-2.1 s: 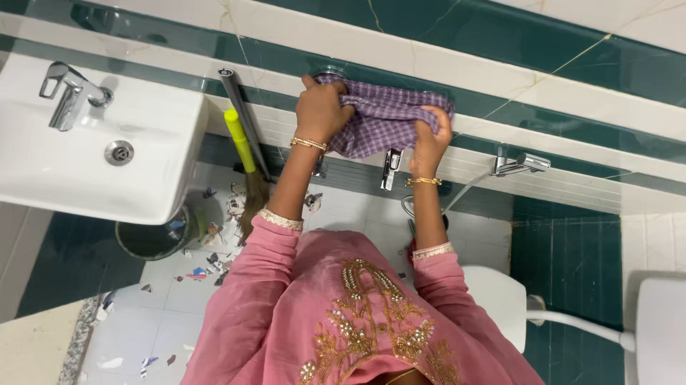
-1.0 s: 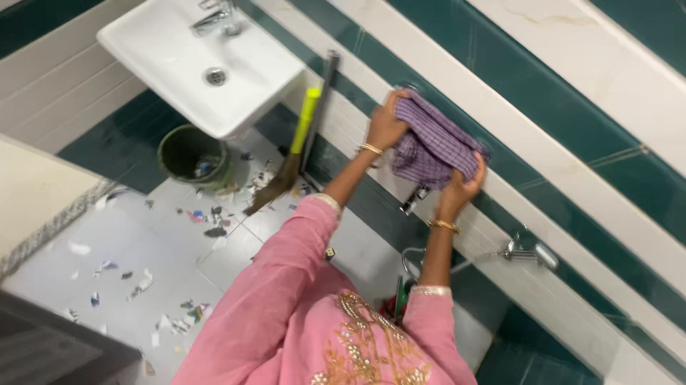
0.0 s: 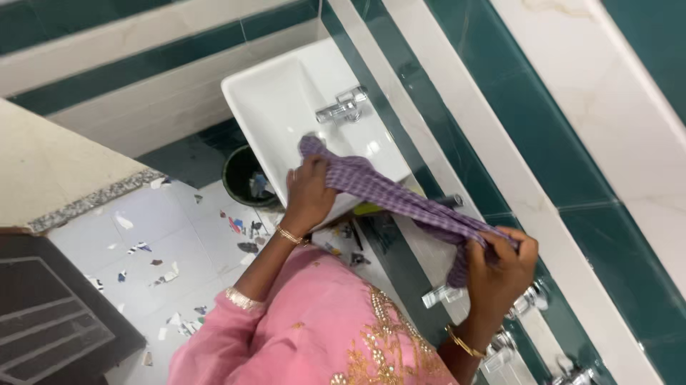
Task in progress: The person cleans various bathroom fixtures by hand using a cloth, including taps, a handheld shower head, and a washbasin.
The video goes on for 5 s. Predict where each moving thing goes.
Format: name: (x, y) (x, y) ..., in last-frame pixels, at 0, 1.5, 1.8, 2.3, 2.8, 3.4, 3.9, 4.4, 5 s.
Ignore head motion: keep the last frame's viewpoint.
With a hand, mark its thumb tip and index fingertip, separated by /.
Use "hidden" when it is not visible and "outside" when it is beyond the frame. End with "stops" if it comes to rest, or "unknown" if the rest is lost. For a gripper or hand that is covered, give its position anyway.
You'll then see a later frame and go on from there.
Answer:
purple checked cloth: (402, 201) (342, 106) (354, 81) (333, 127) (342, 124) (336, 130) (334, 121) (335, 131) (357, 112)
left hand: (335, 185)/(328, 157) (338, 125)/(337, 118) (339, 110)/(333, 106) (340, 124)/(348, 130) (333, 127)/(337, 117) (340, 127)/(343, 130) (331, 116)/(349, 118) (334, 133)/(344, 133) (334, 114)/(339, 97)
right hand: (476, 238)/(488, 230) (323, 79)/(339, 71) (318, 91)/(333, 86) (329, 55)/(341, 78) (350, 76)/(350, 86) (352, 73)/(351, 84) (357, 85)/(352, 96) (373, 81)/(356, 94) (362, 100)/(369, 86)

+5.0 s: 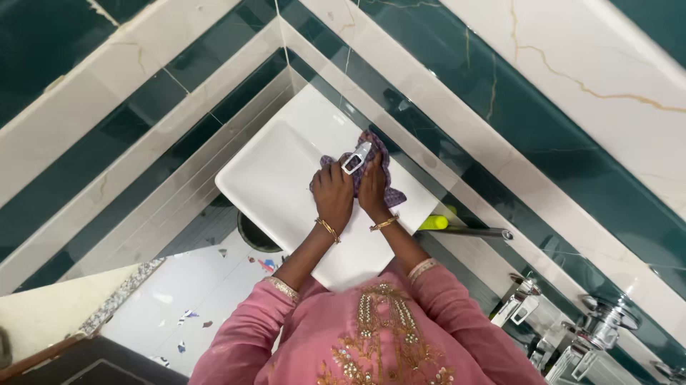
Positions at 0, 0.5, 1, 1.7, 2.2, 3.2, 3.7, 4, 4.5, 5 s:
purple checked cloth: (367, 171) (342, 225) (348, 330) outside outside outside outside outside outside outside
left hand: (342, 179)/(342, 161) (332, 237)/(321, 218) (332, 374)/(322, 356) outside outside outside outside outside outside outside
right hand: (368, 160)/(369, 138) (352, 228)/(348, 225) (391, 301)/(380, 293) outside outside outside outside outside outside outside

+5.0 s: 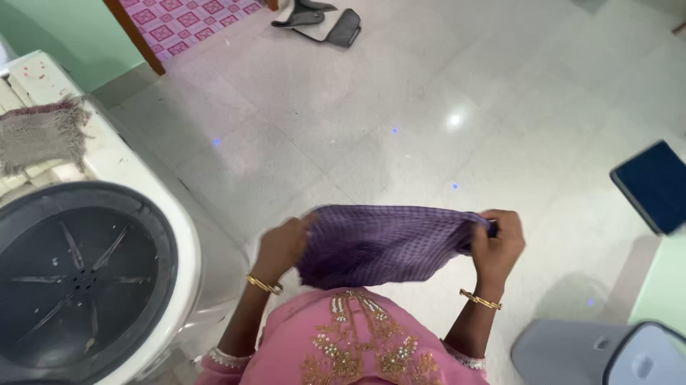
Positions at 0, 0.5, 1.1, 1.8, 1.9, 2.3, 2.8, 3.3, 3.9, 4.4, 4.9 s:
purple checked cloth: (386, 242) (368, 136) (203, 28) outside outside outside outside outside outside outside outside
left hand: (309, 237)/(317, 216) (317, 175)/(321, 157) (167, 33)/(138, 31) outside outside outside outside outside outside outside outside
right hand: (481, 221)/(485, 218) (423, 80)/(428, 79) (274, 35)/(276, 22) outside outside outside outside outside outside outside outside

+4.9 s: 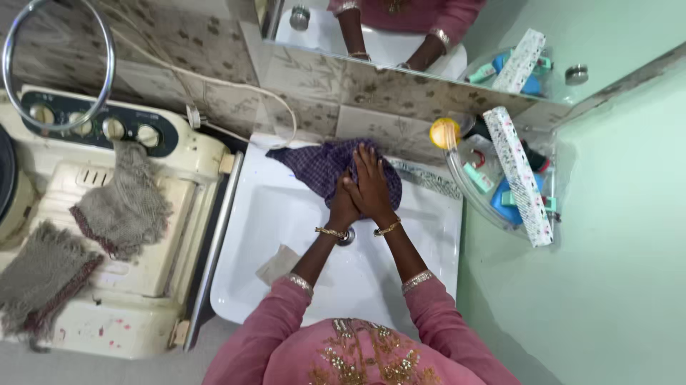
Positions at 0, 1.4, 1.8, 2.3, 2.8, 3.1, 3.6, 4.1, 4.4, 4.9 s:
purple checked cloth: (334, 169) (321, 175) (326, 192) (356, 218) (357, 213) (361, 206) (363, 205) (369, 181) (362, 212) (356, 200)
left hand: (368, 193)/(354, 168) (355, 189)/(343, 171) (357, 202)/(352, 182) (353, 208)/(354, 195) (359, 190)/(348, 177) (366, 194)/(360, 179) (360, 177)/(359, 164) (366, 197)/(355, 178) (367, 196)/(355, 185) (364, 197)/(346, 179)
right hand: (343, 178)/(357, 150) (344, 146)/(351, 149) (342, 163)/(349, 150) (340, 168)/(345, 170) (337, 151)/(347, 151) (330, 168)/(344, 154) (319, 184)/(339, 167) (321, 186)/(331, 167) (324, 160)/(333, 149) (339, 167)/(349, 149)

